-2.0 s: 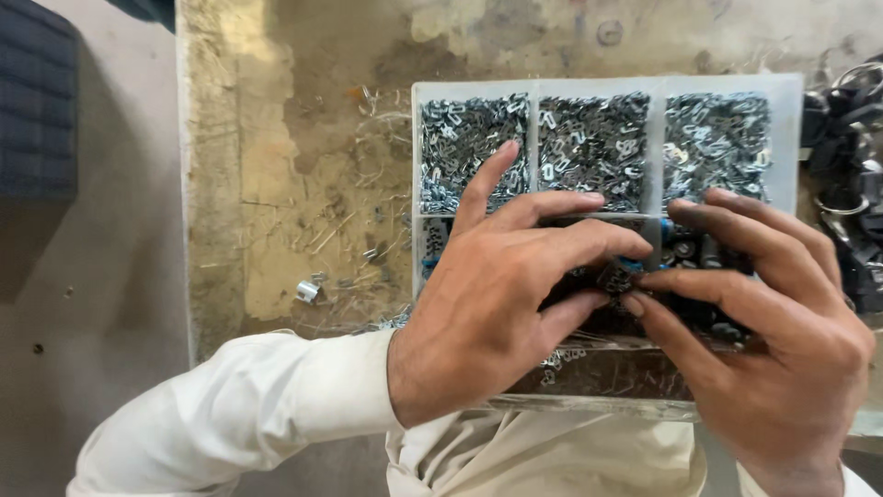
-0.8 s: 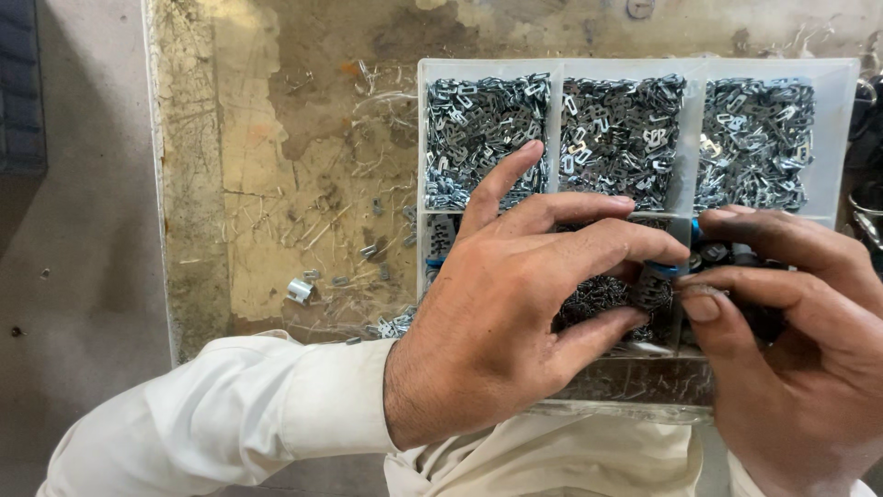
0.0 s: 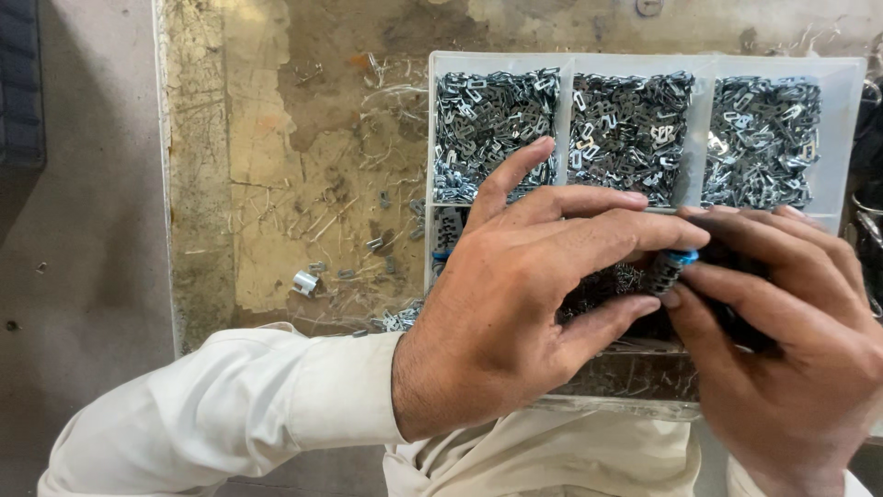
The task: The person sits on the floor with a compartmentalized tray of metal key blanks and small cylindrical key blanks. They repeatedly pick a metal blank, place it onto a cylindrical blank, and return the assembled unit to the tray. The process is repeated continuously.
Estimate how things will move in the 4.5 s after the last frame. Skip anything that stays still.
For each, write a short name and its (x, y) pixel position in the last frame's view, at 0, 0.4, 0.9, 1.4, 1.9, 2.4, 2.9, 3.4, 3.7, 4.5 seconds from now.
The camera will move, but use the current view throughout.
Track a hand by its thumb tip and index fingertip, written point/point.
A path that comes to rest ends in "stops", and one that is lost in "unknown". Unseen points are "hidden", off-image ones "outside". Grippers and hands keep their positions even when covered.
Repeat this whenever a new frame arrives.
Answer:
grey lock cylinder with blue cap: (668, 271) (669, 275) (672, 275) (677, 278) (688, 278) (684, 273) (685, 280) (680, 286) (684, 274) (684, 277)
left hand: (651, 321)/(695, 242) (653, 325)/(692, 242) (656, 325)/(697, 240) (663, 334)/(688, 243) (674, 336)/(719, 248) (667, 327)/(714, 240) (665, 334)/(712, 246) (666, 342)/(704, 252) (661, 324)/(720, 238) (662, 324)/(721, 247)
right hand: (682, 288)/(693, 271) (685, 292)/(708, 270) (705, 291)/(713, 289) (710, 290)/(719, 286) (709, 282)/(728, 282) (725, 285)/(736, 289) (718, 290)/(726, 287) (715, 293)/(723, 292) (704, 297)/(726, 290) (694, 306)/(719, 292)

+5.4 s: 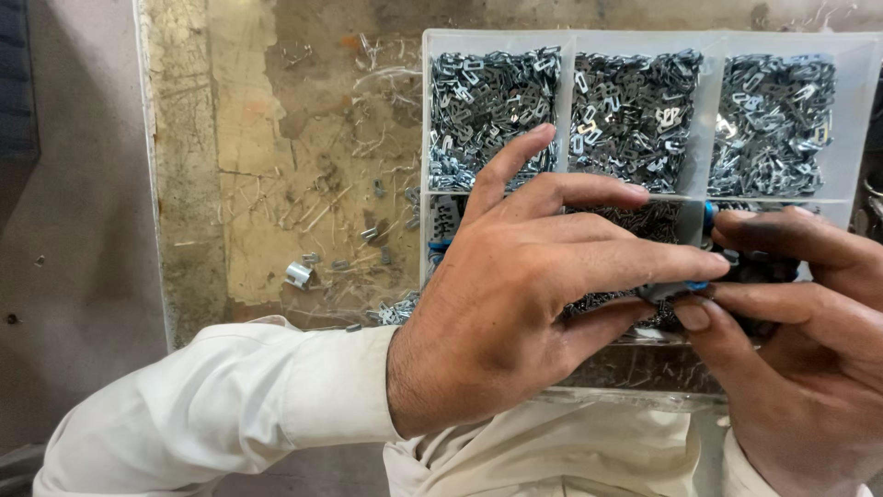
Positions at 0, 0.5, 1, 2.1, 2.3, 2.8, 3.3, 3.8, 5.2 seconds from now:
grey lock cylinder with blue cap: (672, 290) (669, 266) (666, 273) (664, 334) (656, 494) (622, 481) (616, 476) (602, 452) (620, 434)
black-headed keys on a ring: hidden hidden hidden hidden hidden outside (823, 327) stops
left hand: (651, 328)/(726, 267) (652, 317)/(708, 237) (649, 321)/(693, 241) (655, 366)/(694, 315) outside/(671, 465) outside/(626, 456) outside/(620, 445) (613, 489)/(606, 421) (628, 472)/(618, 405)
right hand: (679, 291)/(711, 295) (684, 282)/(693, 267) (693, 291)/(703, 279) (868, 327)/outside outside outside (801, 329)/(835, 306) (798, 399)/(820, 379) (652, 441)/(664, 429)

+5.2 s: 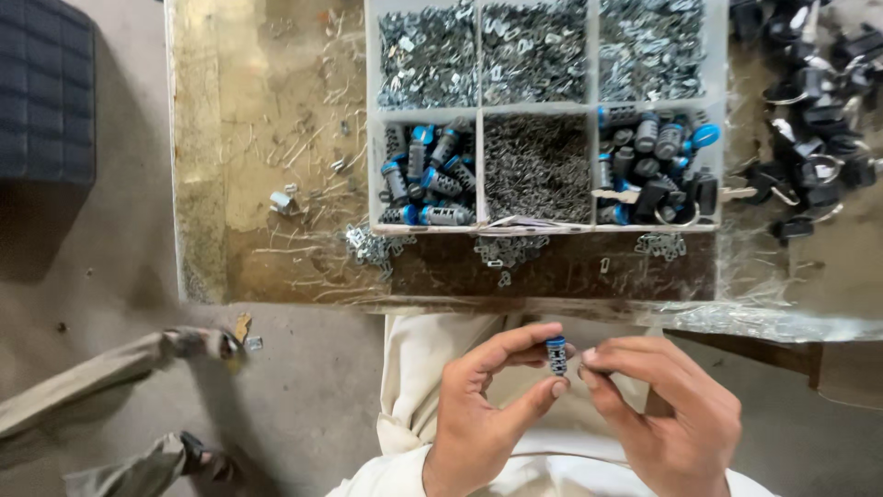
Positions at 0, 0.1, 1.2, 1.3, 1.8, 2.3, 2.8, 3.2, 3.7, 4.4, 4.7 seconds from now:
grey lock cylinder with blue cap: (556, 356) (560, 360) (558, 369) (553, 366) (542, 357) (545, 361) (534, 357) (529, 358) (496, 344) (528, 352) (531, 352)
small metal lock wafer: (604, 265) (604, 265) (604, 265) (597, 279) (560, 348) hidden hidden hidden hidden hidden hidden
left hand: (564, 390)/(554, 331) (564, 394)/(556, 334) (563, 401)/(557, 345) (561, 396)/(553, 341) (547, 391)/(539, 333) (550, 391)/(543, 335) (538, 386)/(531, 329) (531, 384)/(525, 330) (506, 372)/(495, 320) (534, 384)/(526, 326) (536, 384)/(525, 325)
right hand: (590, 368)/(596, 350) (588, 371)/(595, 353) (606, 326)/(615, 297) (600, 316)/(610, 283) (566, 355)/(578, 334) (566, 365)/(576, 349) (555, 363)/(562, 348) (549, 354)/(550, 343) (533, 320)/(525, 290) (587, 332)/(592, 317) (553, 352)/(570, 334)

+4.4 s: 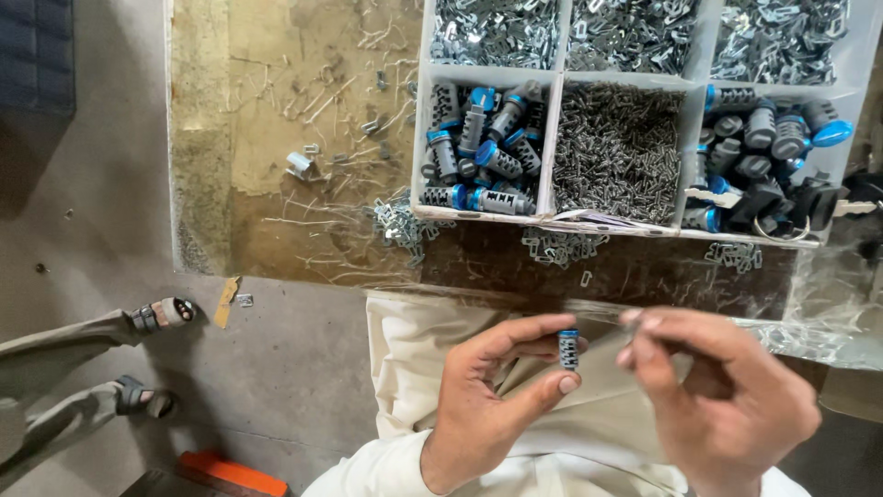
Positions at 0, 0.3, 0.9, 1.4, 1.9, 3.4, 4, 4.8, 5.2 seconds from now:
grey lock cylinder with blue cap: (568, 349) (575, 351) (573, 354) (554, 341) (572, 349) (586, 355) (589, 354) (566, 345) (559, 338)
left hand: (574, 385)/(568, 321) (579, 387)/(569, 321) (572, 384)/(571, 320) (562, 375)/(554, 313) (578, 385)/(570, 319) (592, 390)/(585, 328) (591, 389)/(585, 321) (573, 380)/(563, 316) (566, 373)/(555, 312)
right hand: (642, 336)/(649, 320) (595, 351)/(617, 333) (590, 360)/(598, 344) (596, 319)/(609, 299) (608, 364)/(619, 346) (651, 317)/(680, 286) (615, 361)/(633, 345) (609, 306)/(611, 274) (602, 320)/(618, 288)

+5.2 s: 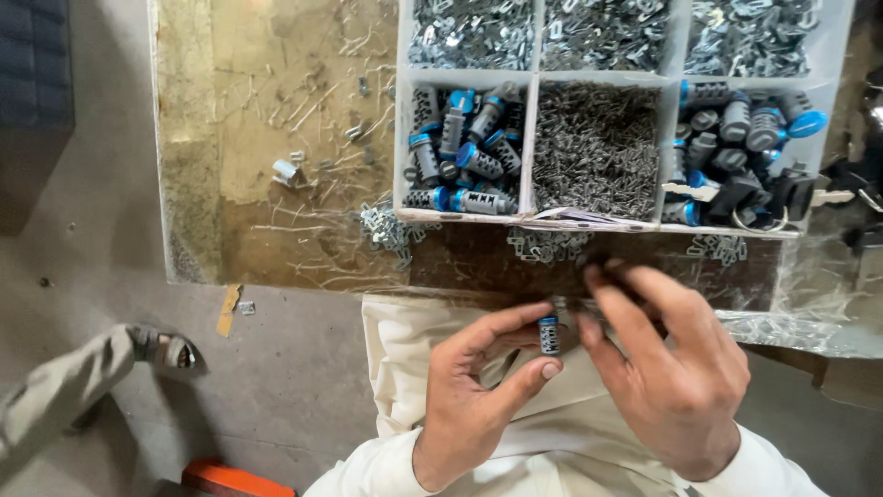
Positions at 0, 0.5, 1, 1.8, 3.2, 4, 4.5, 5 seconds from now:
grey lock cylinder with blue cap: (549, 334) (552, 336) (560, 342) (574, 348) (561, 367) hidden hidden hidden
black-headed keys on a ring: (759, 200) (759, 200) (759, 200) (759, 200) (615, 368) hidden hidden hidden
grey lock cylinder with blue cap: (479, 162) (479, 162) (479, 162) (479, 162) (479, 162) (479, 162) (553, 355) (557, 198)
left hand: (557, 369)/(545, 308) (559, 371)/(549, 307) (563, 378)/(555, 311) (562, 376)/(567, 320) (560, 383)/(562, 346) (524, 359)/(528, 321) (544, 384)/(534, 326) (555, 252)/(532, 159)
right hand: (592, 315)/(606, 282) (589, 340)/(595, 319) (584, 349)/(593, 329) (593, 355)/(603, 325) (594, 369)/(589, 337) (472, 177)/(466, 106) (546, 370)/(570, 331) (607, 185)/(639, 92)

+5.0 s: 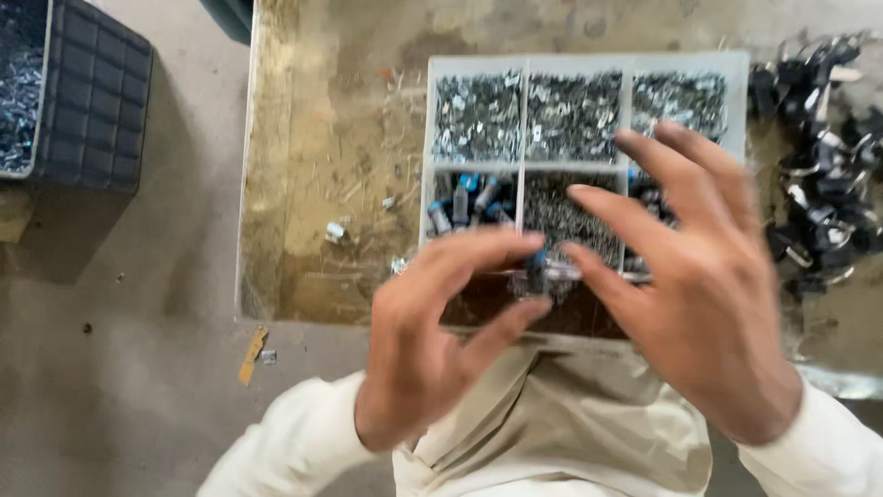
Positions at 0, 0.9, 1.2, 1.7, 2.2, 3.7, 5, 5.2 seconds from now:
grey lock cylinder with blue cap: (538, 272) (573, 184) (573, 180) (573, 185) (576, 176) (575, 185) stops
left hand: (537, 309)/(521, 246) (566, 222)/(587, 168) (565, 225)/(586, 166) (560, 231)/(589, 171) (567, 222)/(593, 163) (570, 231)/(591, 171) stops
right hand: (576, 260)/(594, 201) (599, 237)/(604, 209) (597, 242)/(606, 210) (598, 243)/(612, 217) (602, 249)/(613, 225) (598, 234)/(612, 207) (596, 239)/(607, 221) (600, 242)/(609, 222)

